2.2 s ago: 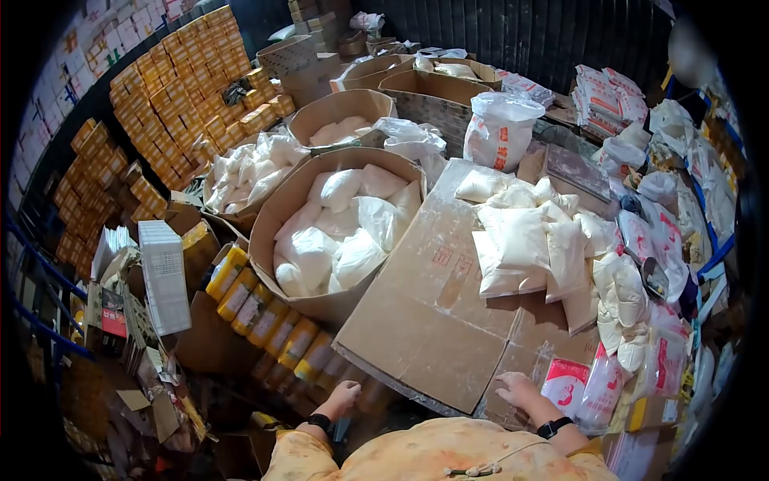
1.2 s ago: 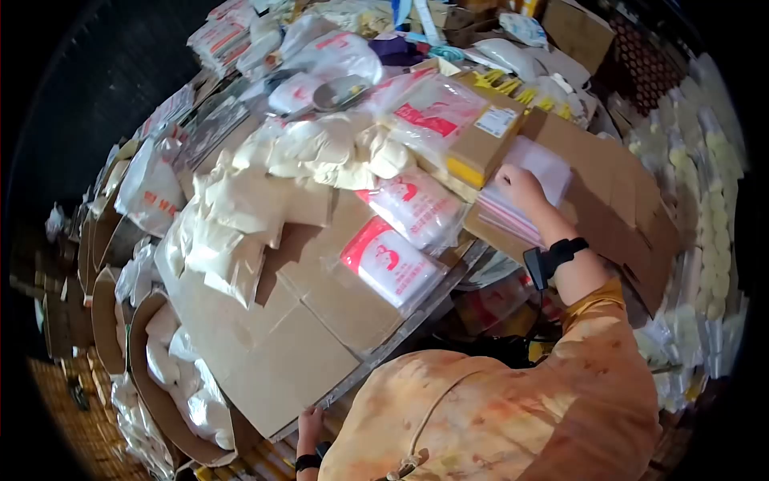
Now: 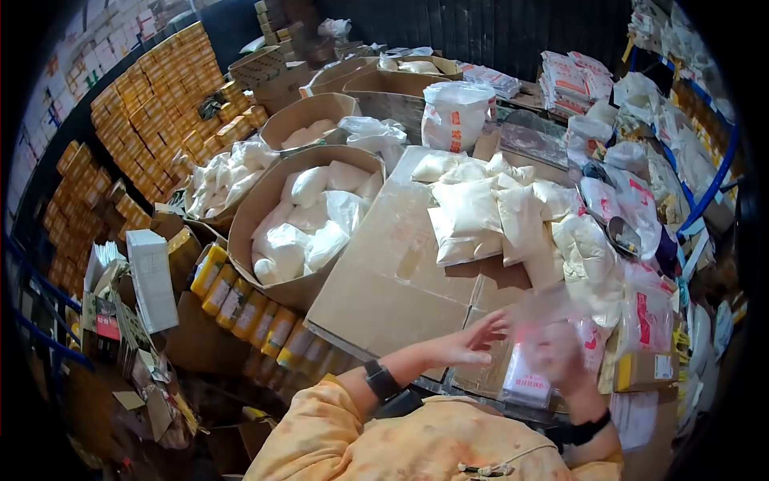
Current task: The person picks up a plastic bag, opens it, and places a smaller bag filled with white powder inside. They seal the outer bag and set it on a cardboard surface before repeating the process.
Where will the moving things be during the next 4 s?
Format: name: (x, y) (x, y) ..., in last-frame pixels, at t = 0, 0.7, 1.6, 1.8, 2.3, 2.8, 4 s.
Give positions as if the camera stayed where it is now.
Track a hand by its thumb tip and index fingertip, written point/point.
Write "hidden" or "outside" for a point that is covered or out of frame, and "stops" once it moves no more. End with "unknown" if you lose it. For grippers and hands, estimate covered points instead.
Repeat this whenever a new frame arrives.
clear zip bag with red seal: (541, 315) (462, 330) (457, 328) (454, 323) (451, 328) (465, 341) (451, 340)
left hand: (491, 359)/(505, 311) (414, 317)/(418, 315) (461, 321)/(458, 327) (452, 308)/(450, 312) (457, 318)/(456, 319) (451, 313)/(452, 318) (451, 325)/(452, 335)
right hand: (537, 351)/(538, 347) (503, 318)/(496, 317) (470, 330)/(469, 321) (460, 332)/(457, 314) (466, 333)/(457, 315) (469, 327)/(460, 318) (453, 333)/(455, 333)

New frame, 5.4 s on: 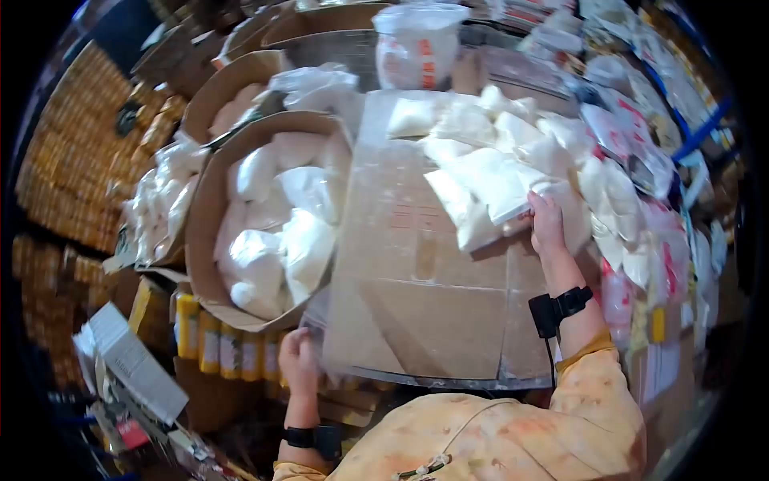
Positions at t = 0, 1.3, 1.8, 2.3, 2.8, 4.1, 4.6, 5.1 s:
clear zip bag with red seal: (315, 322) (387, 295) (448, 292) (399, 308) (453, 286) (460, 280) (447, 298) (485, 353)
small bag of white powder: (500, 183) (479, 333) (505, 346) (476, 339) (462, 343) (456, 314) (454, 321) (500, 366)
left hand: (301, 340)/(305, 331) (392, 312)/(395, 294) (457, 323)/(461, 302) (441, 316)/(437, 305) (484, 326)/(485, 322) (432, 314)/(430, 311) (430, 326)/(428, 322) (462, 358)/(469, 364)
right hand: (531, 194)/(525, 196) (480, 335)/(483, 331) (497, 364)/(502, 359) (478, 311)/(481, 308) (471, 319)/(468, 322) (487, 305)/(483, 306) (477, 308)/(477, 300) (506, 337)/(496, 345)

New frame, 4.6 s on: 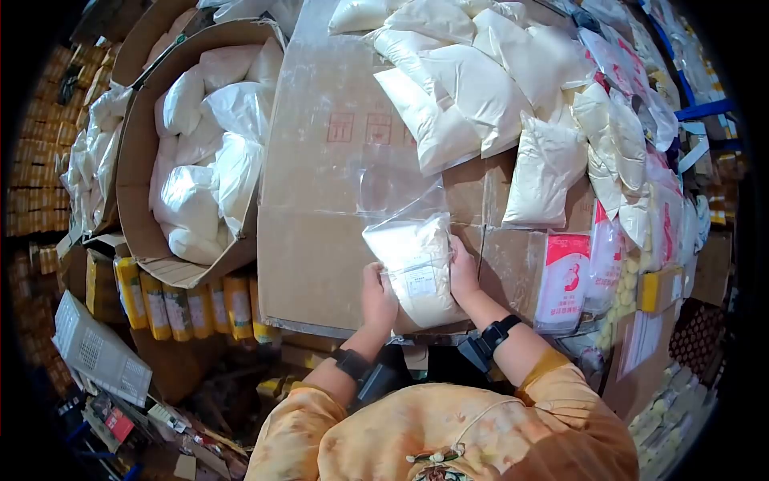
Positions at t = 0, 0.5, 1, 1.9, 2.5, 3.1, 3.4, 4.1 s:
clear zip bag with red seal: (406, 234) (457, 322) (510, 357) (524, 329) (516, 332) (512, 331) (507, 319) (513, 326)
small bag of white powder: (415, 269) (471, 337) (510, 353) (525, 326) (514, 332) (512, 330) (505, 319) (510, 324)
left hand: (384, 272)/(381, 267) (426, 331)/(436, 336) (487, 362)/(492, 367) (489, 350)/(474, 352) (480, 341)/(470, 343) (491, 355)/(495, 348) (474, 336)/(477, 332) (469, 355)/(484, 344)
right hand: (445, 249)/(445, 237) (485, 301)/(471, 308) (537, 344)/(545, 362) (554, 327)/(553, 318) (549, 325)/(543, 322) (531, 349)/(528, 343) (533, 326)/(531, 326) (530, 332)/(534, 291)

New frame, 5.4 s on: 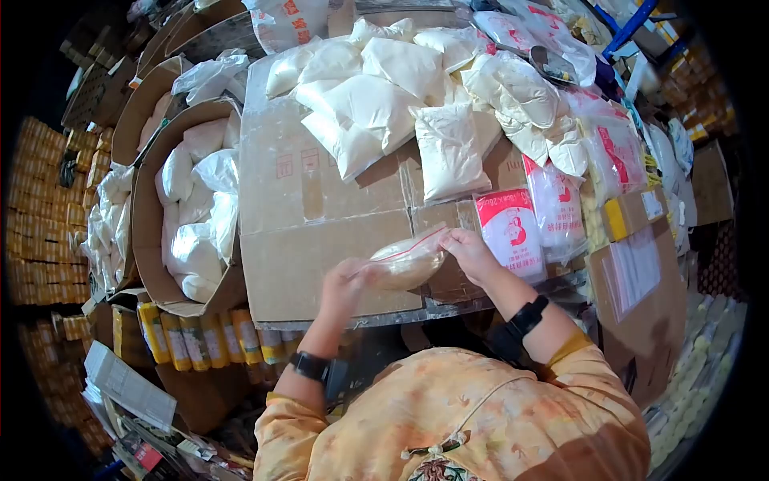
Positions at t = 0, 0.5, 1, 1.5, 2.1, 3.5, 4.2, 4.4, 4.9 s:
clear zip bag with red seal: (406, 259) (402, 263) (400, 263) (401, 263) (426, 259) (430, 264) (425, 266) (429, 265) (432, 263)
small bag of white powder: (406, 263) (402, 266) (400, 267) (401, 267) (423, 269) (425, 273) (419, 274) (425, 275) (426, 274)
left hand: (368, 274)/(374, 269) (358, 269)/(361, 271) (356, 271)/(359, 271) (357, 268)/(359, 271) (426, 257)/(424, 247) (440, 250)/(432, 247) (433, 255)/(425, 250) stops

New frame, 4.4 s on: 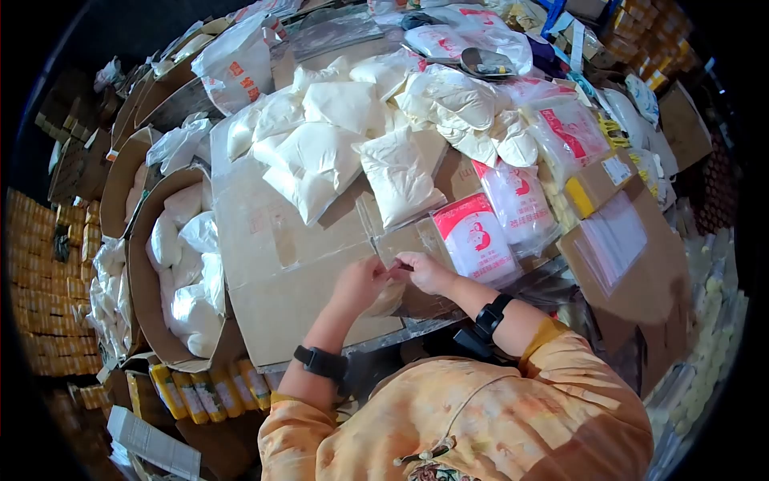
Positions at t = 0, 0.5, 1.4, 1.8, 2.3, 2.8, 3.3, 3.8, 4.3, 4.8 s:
clear zip bag with red seal: (388, 289) (389, 286) (367, 293) (354, 305) (373, 291) (376, 293) (373, 290) (343, 296) (246, 255) (246, 260)
small bag of white powder: (386, 298) (386, 297) (364, 294) (354, 309) (366, 296) (372, 299) (367, 294) (341, 296) (247, 262) (248, 266)
left hand: (388, 276)/(381, 273) (389, 278)/(383, 277) (321, 314)/(320, 313) (333, 313)/(333, 311) (333, 317)/(328, 312) (353, 307)/(351, 304) (322, 329)/(319, 323) (330, 314)/(326, 298) (259, 305)/(251, 277) (319, 292)/(315, 270)
right hand: (393, 273)/(391, 272) (399, 272)/(393, 271) (395, 257)/(395, 244) (342, 308)/(344, 307) (413, 266)/(412, 264) (384, 285)/(386, 283) (426, 265)/(417, 253) (352, 312)/(344, 296) (334, 274)/(340, 274) (533, 244)/(535, 241)

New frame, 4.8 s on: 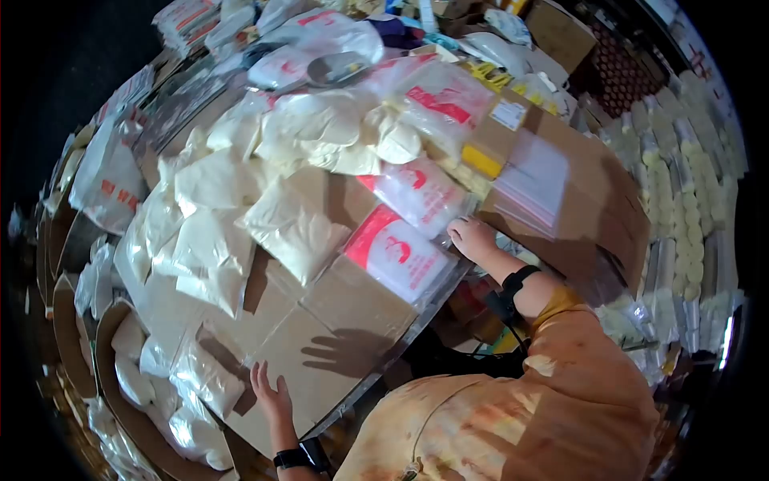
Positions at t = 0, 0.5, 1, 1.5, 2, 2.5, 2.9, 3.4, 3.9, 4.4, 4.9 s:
clear zip bag with red seal: (531, 183) (537, 185) (480, 214) (335, 358) (330, 388) (328, 377) (363, 379) (292, 341) (291, 350) (289, 344) (290, 327)
left hand: (279, 378)/(264, 362) (326, 343)/(322, 328) (407, 319)/(398, 294) (334, 353)/(340, 357) (335, 373)/(339, 368) (333, 371)/(337, 370) (344, 363)/(349, 365) (321, 358)/(329, 356) (296, 351)/(311, 358) (298, 345)/(309, 353) (293, 350)/(304, 355)
right hand: (453, 232)/(453, 227) (532, 198)/(535, 196) (490, 196)/(489, 209) (357, 359)/(336, 348) (352, 378)/(329, 371) (348, 369)/(334, 367) (350, 370)/(348, 365) (323, 352)/(328, 347) (308, 352)/(309, 360) (303, 348)/(306, 352) (314, 307)/(317, 314)

